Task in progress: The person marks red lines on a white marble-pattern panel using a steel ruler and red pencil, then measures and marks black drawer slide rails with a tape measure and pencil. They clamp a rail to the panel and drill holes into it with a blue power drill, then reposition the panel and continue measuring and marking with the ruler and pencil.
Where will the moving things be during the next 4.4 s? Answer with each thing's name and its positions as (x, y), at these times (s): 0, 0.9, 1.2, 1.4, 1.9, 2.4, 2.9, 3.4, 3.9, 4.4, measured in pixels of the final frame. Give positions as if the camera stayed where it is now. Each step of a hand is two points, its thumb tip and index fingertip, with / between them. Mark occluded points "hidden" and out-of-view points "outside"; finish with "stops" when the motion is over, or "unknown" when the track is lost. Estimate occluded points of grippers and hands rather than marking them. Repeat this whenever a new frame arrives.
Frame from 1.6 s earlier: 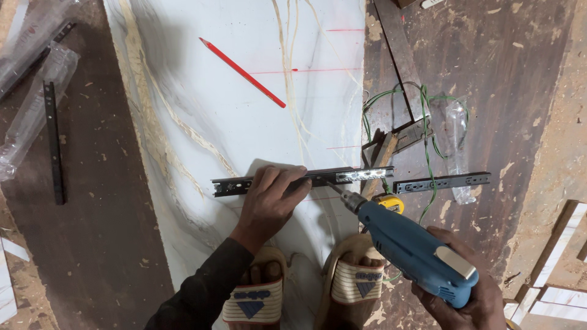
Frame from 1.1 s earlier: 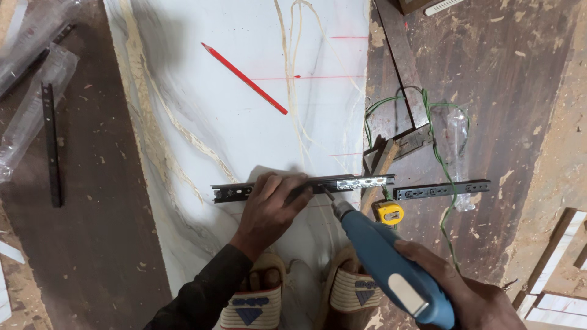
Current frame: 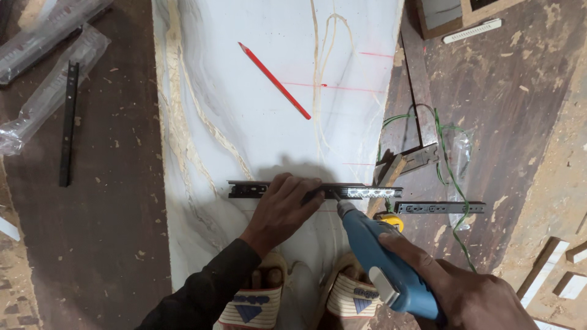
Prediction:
left hand: (314, 201)/(319, 195) (314, 200)/(322, 192) (312, 202)/(318, 194) (311, 202)/(318, 194) (312, 202)/(322, 191) (283, 186)/(297, 179) (303, 185)/(298, 179) (302, 184)/(304, 175) stops
right hand: (407, 301)/(397, 234) (404, 298)/(389, 236) (402, 293)/(389, 226) (402, 296)/(386, 226) (403, 293)/(391, 226) (408, 297)/(392, 227) (409, 297)/(389, 228) (415, 298)/(395, 224) (389, 294)/(384, 218) (395, 292)/(392, 218)

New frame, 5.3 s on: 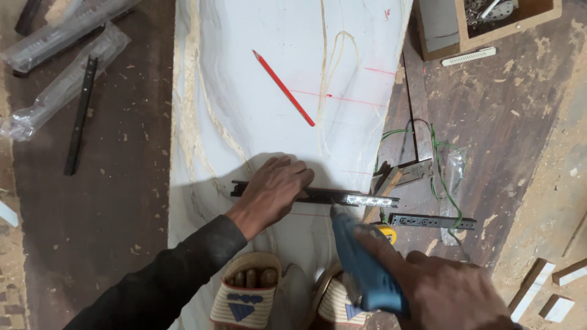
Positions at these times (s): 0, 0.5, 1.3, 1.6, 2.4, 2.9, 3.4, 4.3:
blue power drill: (367, 266) (409, 292) (424, 253) (441, 276) stops
red pencil: (284, 88) (284, 88) (284, 88) (284, 88) (284, 88) (284, 88) (284, 88) (317, 110)
black drawer slide rail with silver bearing strip: (316, 196) (315, 193) (290, 191) (293, 191) (295, 188) (303, 192) stops
left hand: (297, 186)/(302, 182) (300, 188)/(299, 182) (257, 204)/(279, 188) (272, 202)/(278, 188) (252, 193)/(236, 168) (305, 187)/(303, 155) (284, 123)/(311, 101) (305, 168)/(310, 148)
right hand: (392, 289)/(370, 225) (411, 308)/(419, 256) (416, 269)/(413, 269) (397, 230)/(406, 215) (351, 206)/(361, 181) (317, 214)/(327, 173) (325, 167)/(337, 131) (305, 117)/(317, 116)

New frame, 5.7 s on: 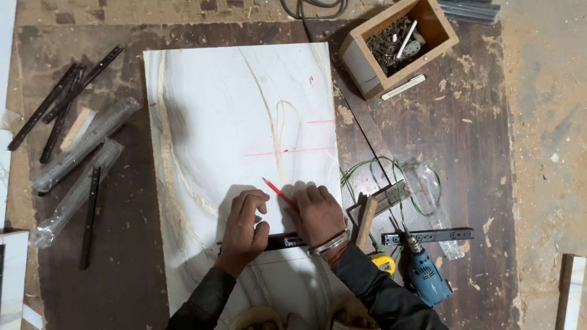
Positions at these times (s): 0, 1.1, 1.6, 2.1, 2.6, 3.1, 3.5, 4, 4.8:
red pencil: (283, 196) (392, 46) stops
left hand: (259, 222)/(262, 211) (260, 225)/(266, 211) (275, 212)/(272, 205) (288, 237)/(279, 209) (297, 250)/(301, 214) (293, 240)/(294, 199) (295, 250)/(292, 211) (282, 237)/(293, 189) (265, 236)/(252, 209)
right hand: (291, 210)/(299, 197) (411, 56)/(413, 63) (341, 220)/(345, 203) (311, 235)/(316, 210) (302, 234)/(308, 191) (313, 236)/(307, 194) (300, 249)/(304, 206) (306, 241)/(306, 184) (339, 219)/(339, 200)

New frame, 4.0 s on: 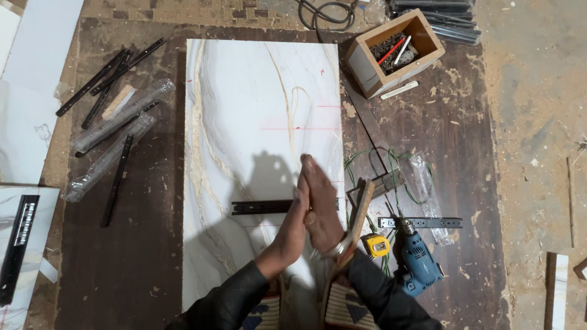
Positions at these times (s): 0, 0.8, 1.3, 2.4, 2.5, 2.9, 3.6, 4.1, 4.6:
left hand: (293, 193)/(303, 163) (273, 210)/(263, 185) (287, 208)/(279, 184) (319, 172)/(309, 143) (323, 177)/(316, 148) (315, 173)/(317, 150) (302, 182)/(304, 157) (286, 172)/(278, 149) (221, 246)/(209, 232)
right hand: (313, 203)/(314, 160) (340, 205)/(340, 188) (317, 221)/(318, 188) (352, 230)/(356, 211) (349, 232)/(352, 208) (386, 247)/(398, 235) (442, 232)/(458, 216) (351, 184)/(347, 167) (336, 152)/(332, 142)

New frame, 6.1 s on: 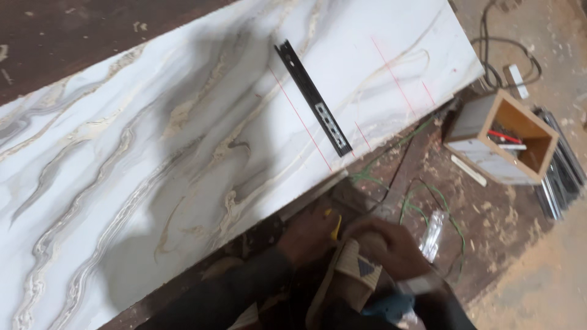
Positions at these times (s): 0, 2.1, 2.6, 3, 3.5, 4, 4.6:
red pencil: (504, 137) (504, 137) (482, 152) (391, 112) (174, 20) (153, 42) (155, 42)
yellow tape measure: (334, 224) hidden hidden hidden outside stops
right hand: (362, 251)/(351, 234) (491, 67)/(499, 51) (495, 167)/(495, 156) unknown

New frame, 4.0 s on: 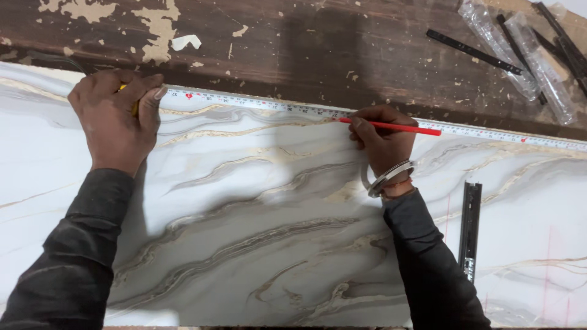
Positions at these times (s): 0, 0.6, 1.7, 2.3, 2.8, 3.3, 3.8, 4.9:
red pencil: (387, 126) (386, 125) (239, 107) (246, 110) (250, 109) (165, 96) (88, 89) (114, 76)
yellow tape measure: (128, 97) (129, 96) outside outside outside outside outside outside
left hand: (154, 95)/(158, 87) (154, 95)/(155, 86) (8, 71)/(2, 58) (5, 78)/(4, 64) (2, 71)/(4, 62) outside outside outside
right hand: (358, 117)/(356, 116) (356, 117)/(354, 115) (227, 103)/(224, 100) (232, 103)/(229, 96) (239, 103)/(235, 98) (159, 98)/(153, 97) (84, 84)/(81, 78) (116, 76)/(107, 78)

